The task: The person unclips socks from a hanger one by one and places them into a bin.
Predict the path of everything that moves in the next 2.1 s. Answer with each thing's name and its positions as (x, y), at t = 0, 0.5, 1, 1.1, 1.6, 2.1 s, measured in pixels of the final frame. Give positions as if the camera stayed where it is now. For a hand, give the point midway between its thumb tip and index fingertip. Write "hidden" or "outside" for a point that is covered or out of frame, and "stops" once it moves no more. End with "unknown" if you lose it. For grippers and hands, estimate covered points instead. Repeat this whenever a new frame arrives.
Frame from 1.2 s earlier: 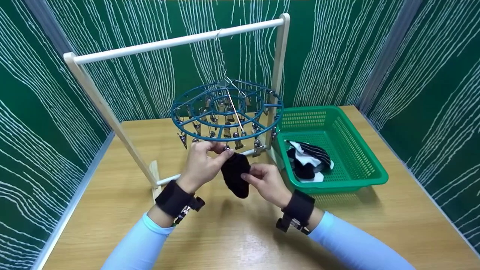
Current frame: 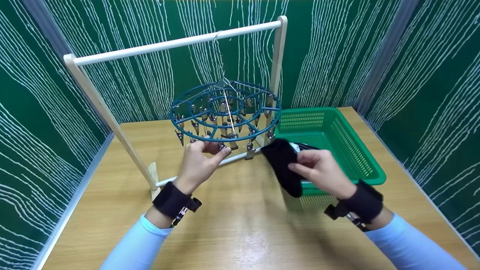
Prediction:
black sock: (284, 166) (310, 140) (315, 127) (313, 127) (305, 134) hidden
right hand: (300, 167) (323, 140) (328, 124) (326, 124) (322, 132) unknown

